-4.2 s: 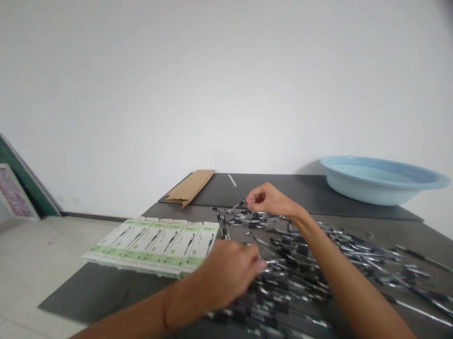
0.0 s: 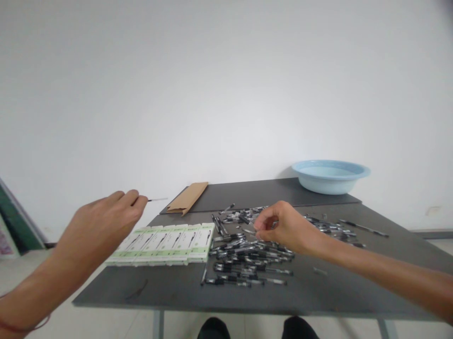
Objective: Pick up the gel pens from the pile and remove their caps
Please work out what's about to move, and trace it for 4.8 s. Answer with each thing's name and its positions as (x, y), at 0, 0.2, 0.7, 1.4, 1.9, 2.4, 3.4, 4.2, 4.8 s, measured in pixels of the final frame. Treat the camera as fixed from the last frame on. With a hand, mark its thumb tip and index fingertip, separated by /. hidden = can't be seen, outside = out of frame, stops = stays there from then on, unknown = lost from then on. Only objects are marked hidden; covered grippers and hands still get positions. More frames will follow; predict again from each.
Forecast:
black gel pen with clear barrel: (252, 233) (254, 232) (255, 233) (253, 239) (255, 242) (263, 221) (281, 193) stops
thin pen ink refill: (150, 200) (149, 194) (202, 214) (222, 225) (229, 234) hidden hidden hidden hidden
left hand: (132, 211)/(148, 211) (126, 206)/(133, 212) (183, 221)/(195, 219) (198, 230)/(209, 231) (215, 231)/(217, 236) (228, 268)/(230, 255) (245, 283)/(232, 310) (241, 220)/(245, 220) (236, 212)/(239, 213)
right hand: (258, 237)/(260, 238) (262, 234)/(263, 234) (263, 244)/(264, 245) (261, 252)/(261, 252) (268, 249)/(267, 258) (267, 224)/(264, 227) (282, 196)/(278, 199) stops

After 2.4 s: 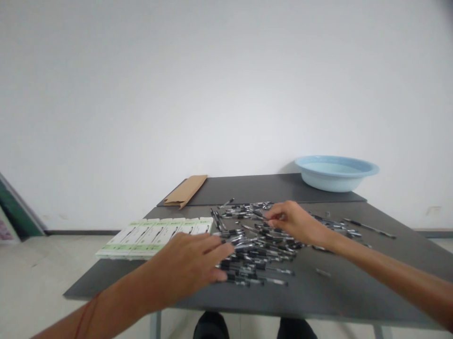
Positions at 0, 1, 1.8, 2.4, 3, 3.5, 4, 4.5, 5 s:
black gel pen with clear barrel: (265, 219) (284, 190) (286, 189) (286, 189) (290, 187) (293, 186) (291, 187) (289, 188) (286, 190)
small silver pen tip cone: hidden hidden hidden hidden hidden hidden hidden (259, 201) (239, 198)
left hand: (226, 274)/(229, 259) (244, 285)/(229, 313) (240, 215)/(244, 216) (235, 208)/(238, 208) (238, 202)/(236, 200) (259, 206)/(260, 207) (263, 211)/(260, 209) (257, 201)/(258, 202) (238, 200)/(238, 199)
right hand: (269, 223)/(266, 227) (286, 193)/(280, 196) (288, 191)/(282, 194) (289, 191)/(282, 194) (292, 189)/(286, 191) (294, 187)/(288, 190) (294, 188)/(288, 192) (292, 189)/(284, 193) (289, 192)/(282, 196)

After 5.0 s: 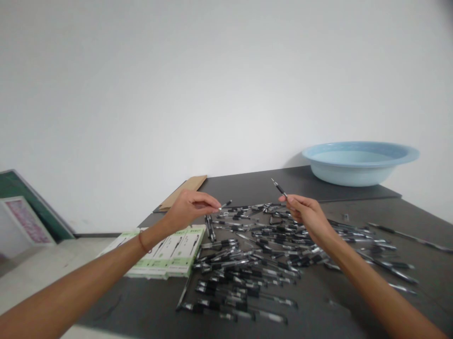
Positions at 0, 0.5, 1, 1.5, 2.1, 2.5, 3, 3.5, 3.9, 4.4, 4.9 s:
black gel pen with clear barrel: (284, 194) (281, 195) (277, 197) (267, 206) (267, 209) (267, 209) (267, 210) (267, 210) (265, 211) (265, 214) (262, 215)
small silver pen tip cone: (220, 208) (218, 208) (170, 158) (249, 194) (254, 199) (249, 197) (252, 202) (251, 204) (251, 205) (252, 210) hidden
left hand: (218, 211)/(219, 210) (216, 209)/(216, 210) (171, 158)/(171, 159) (248, 197)/(249, 196) (252, 200)/(253, 200) (248, 198)/(248, 198) (251, 201)/(253, 204) (256, 209)/(259, 193) (256, 211)/(257, 199) (253, 208)/(250, 215) (256, 215)/(254, 222)
right hand: (287, 197)/(280, 201) (284, 199)/(277, 203) (281, 201)/(274, 205) (273, 209)/(266, 216) (271, 211)/(266, 219) (272, 210)/(266, 219) (270, 212)/(266, 219) (271, 211)/(264, 216) (270, 213)/(265, 218) (268, 217)/(262, 216) (270, 222)/(261, 218)

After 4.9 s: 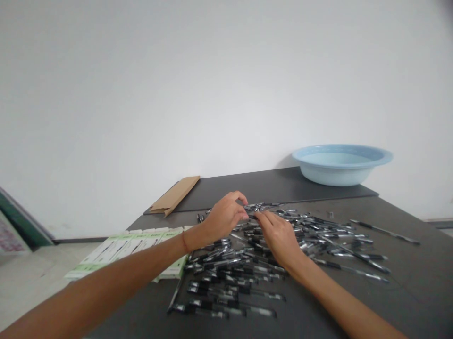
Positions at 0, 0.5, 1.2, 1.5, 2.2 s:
black gel pen with clear barrel: (253, 215) (253, 223) stops
left hand: (248, 214)/(246, 221) (248, 225)/(246, 215) stops
right hand: (261, 221)/(253, 217) (255, 225)/(252, 232) (255, 226)/(250, 230) (256, 228)/(249, 229) (256, 230)/(253, 237)

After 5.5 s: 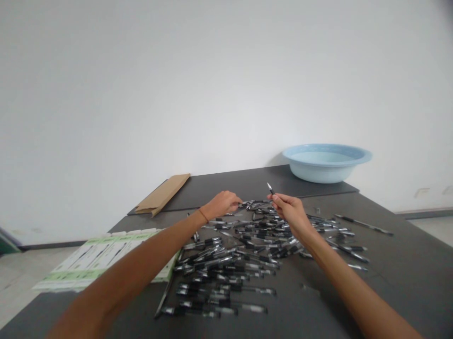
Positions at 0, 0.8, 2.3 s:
black gel pen with clear barrel: (274, 195) (261, 201) (238, 210)
small silver pen tip cone: (269, 186) (254, 193) hidden
clear pen cap: (240, 203) (218, 174) (227, 193)
left hand: (238, 206)/(240, 205) (216, 173)/(218, 171) (229, 190)/(229, 193)
right hand: (271, 195)/(269, 200) (259, 203)/(256, 210) (260, 202)/(259, 193)

